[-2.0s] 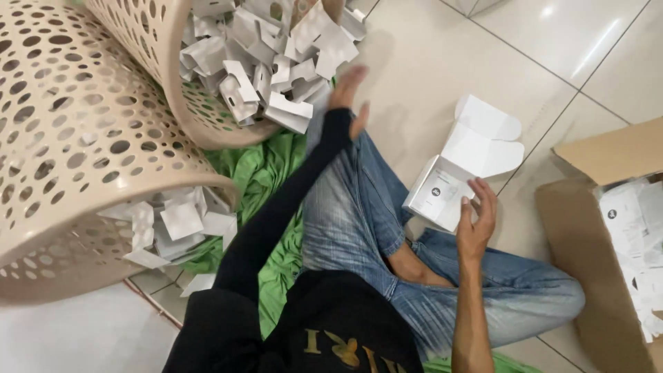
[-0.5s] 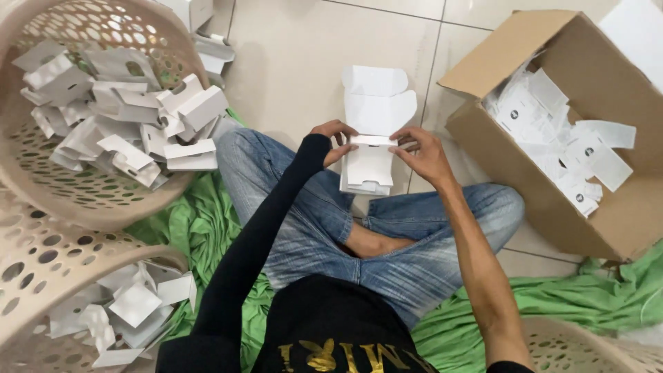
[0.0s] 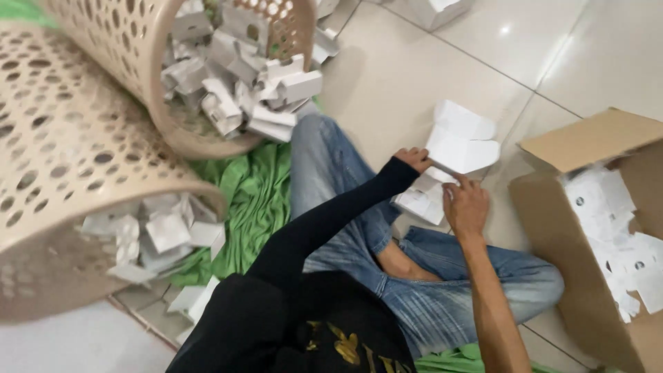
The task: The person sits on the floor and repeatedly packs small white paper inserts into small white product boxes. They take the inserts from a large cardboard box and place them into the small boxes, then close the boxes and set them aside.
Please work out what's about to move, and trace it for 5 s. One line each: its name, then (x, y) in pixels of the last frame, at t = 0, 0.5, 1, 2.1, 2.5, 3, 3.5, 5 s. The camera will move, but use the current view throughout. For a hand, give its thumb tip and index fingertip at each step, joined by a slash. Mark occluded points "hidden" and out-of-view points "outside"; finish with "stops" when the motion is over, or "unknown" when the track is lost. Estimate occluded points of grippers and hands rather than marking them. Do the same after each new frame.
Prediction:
small white product box: (440, 176) (428, 168) (428, 168) (428, 168) (428, 168) (434, 178) (425, 177) (433, 182)
folded white cardboard insert: (433, 186) (419, 182) (419, 182) (419, 182) (419, 182) hidden hidden hidden
folded white cardboard insert: (168, 231) (168, 231) (149, 241) (411, 228) (425, 220) (436, 183) (427, 182) (423, 195)
left hand: (423, 167)/(428, 164) (230, 229)/(226, 222) (154, 247)/(142, 242) (388, 253)/(397, 207) (409, 218)/(430, 163) (419, 191)/(438, 141) (430, 154)/(416, 126) (416, 169)/(428, 141)
right hand: (446, 192)/(445, 186) (372, 188)/(367, 172) (245, 244)/(231, 238) (429, 235)/(441, 220) (451, 247)/(461, 205) (451, 209)/(464, 172) (444, 201)/(461, 166) (457, 185)/(472, 163)

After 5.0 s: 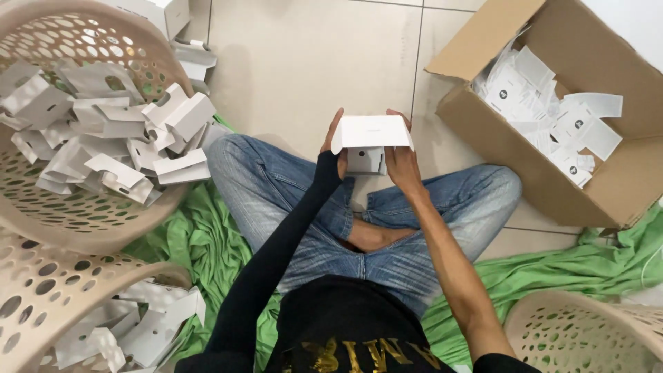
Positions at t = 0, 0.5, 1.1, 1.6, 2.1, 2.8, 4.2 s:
small white product box: (371, 143) (362, 155) (367, 148) (371, 151) (357, 170) (378, 6) hidden
small white product box: hidden hidden outside outside outside outside (343, 45)
left hand: (344, 142)/(341, 110) (348, 168)/(346, 123) (345, 158)/(342, 119) (345, 168)/(347, 124) (308, 180)/(342, 145) (368, 145)/(368, 98) (333, 84)/(322, 39)
right hand: (388, 140)/(391, 113) (380, 167)/(385, 128) (388, 155)/(384, 126) (384, 151)/(388, 125) (398, 182)/(375, 150) (375, 153)/(396, 111) (355, 151)/(367, 125)

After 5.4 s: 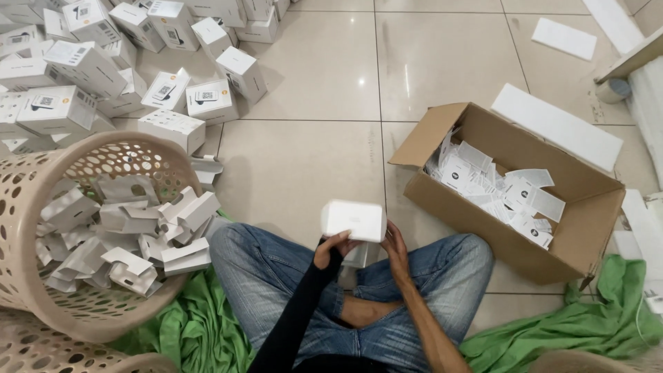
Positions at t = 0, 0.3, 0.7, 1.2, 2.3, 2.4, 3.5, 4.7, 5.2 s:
small white product box: (354, 230) (357, 215) (348, 212) (344, 202) stops
bunch of white paper leaflets: hidden hidden hidden (440, 184) (504, 189) (521, 181) (453, 178) (354, 241) (346, 237)
left hand: (348, 236)/(350, 216) (360, 217)/(363, 185) (349, 232)/(348, 198) (424, 179)/(437, 147) (437, 169)/(449, 157) (438, 170)/(450, 158) (455, 166)/(454, 174) (351, 237)/(352, 230) (345, 238)/(342, 223)
right hand: (383, 237)/(388, 219) (373, 247)/(382, 226) (436, 211)/(432, 197) (451, 191)/(458, 169) (514, 193)/(517, 189) (538, 187)/(537, 185) (490, 177)/(491, 168) (415, 224)/(414, 215) (366, 234)/(371, 215)

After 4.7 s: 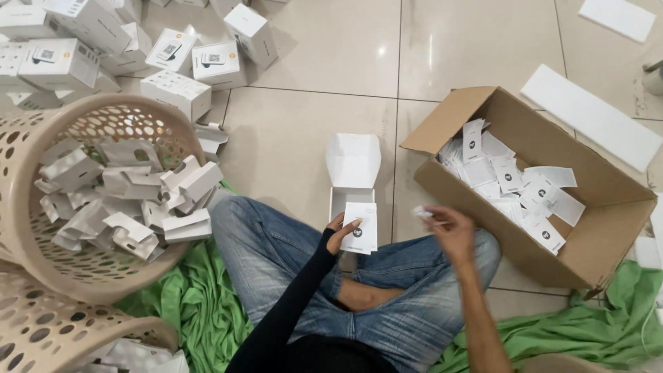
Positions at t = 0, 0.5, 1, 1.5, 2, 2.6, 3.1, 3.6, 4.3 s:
small white product box: (352, 189) (352, 189) (352, 207) (359, 194) (359, 194) (359, 203) (347, 199) stops
folded white cardboard insert: (201, 181) (201, 181) (201, 181) (196, 179) (353, 243) (357, 218) (343, 212) stops
folded white cardboard insert: hidden hidden hidden hidden hidden hidden outside outside (247, 316)
bunch of white paper leaflets: (359, 227) (352, 219) (363, 219) (361, 212) (361, 212) hidden hidden hidden hidden
left hand: (356, 223)/(358, 215) (350, 222)/(349, 205) (366, 224)/(346, 200) (195, 190)/(182, 174) (346, 239)/(337, 208) (342, 201)/(342, 198) (196, 325)/(189, 324) outside (254, 292)/(273, 279)
right hand: (425, 219)/(426, 209) (373, 223)/(380, 203) (368, 239)/(377, 220) (286, 234)/(276, 221) (355, 242)/(355, 218) (367, 210)/(366, 206) (244, 288)/(233, 286) (213, 359)/(201, 361) (280, 320)/(244, 298)

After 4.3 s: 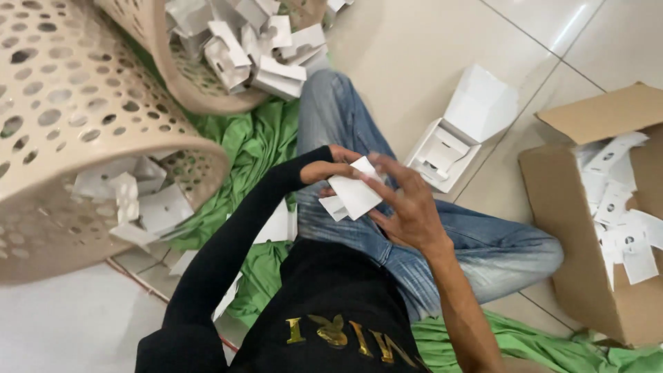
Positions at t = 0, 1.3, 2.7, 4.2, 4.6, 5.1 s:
small white product box: (454, 143) (461, 145) (471, 138) hidden hidden hidden
small white product box: outside outside outside outside outside (463, 122)
folded white cardboard insert: (353, 190) (474, 147) (473, 147) hidden hidden hidden
left hand: (355, 173)/(370, 172) (436, 150)/(461, 119) (465, 123)/(487, 89) (423, 18)/outside outside (442, 134)/(430, 90)
right hand: (369, 210)/(365, 172) (485, 174)/(503, 143) (499, 143)/(522, 119) (418, 164)/(437, 137) (413, 170)/(435, 145) (472, 151)/(488, 139)

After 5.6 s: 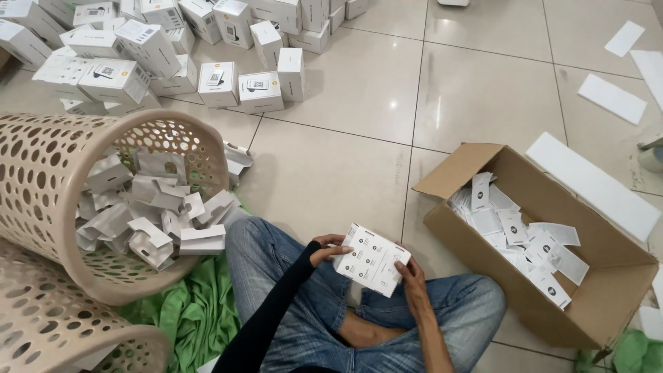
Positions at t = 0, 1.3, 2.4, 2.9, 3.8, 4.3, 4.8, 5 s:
small white product box: (372, 260) (374, 228) (386, 209) stops
bunch of white paper leaflets: hidden hidden (471, 190) (478, 218) (469, 230) (475, 238) (502, 214) (492, 216)
left hand: (348, 250)/(347, 239) (356, 257)/(346, 234) (475, 204)/(466, 187) (478, 210)/(481, 189) (463, 232)/(467, 223) (468, 237)/(473, 226) (496, 204)/(498, 202) (495, 210)/(491, 186)
right hand: (394, 263)/(398, 246) (378, 204)/(374, 193) (500, 220)/(505, 207) (528, 240)/(535, 228) (507, 258)/(505, 244) (491, 196)/(495, 186) (524, 226)/(531, 213) (557, 257)/(562, 250)

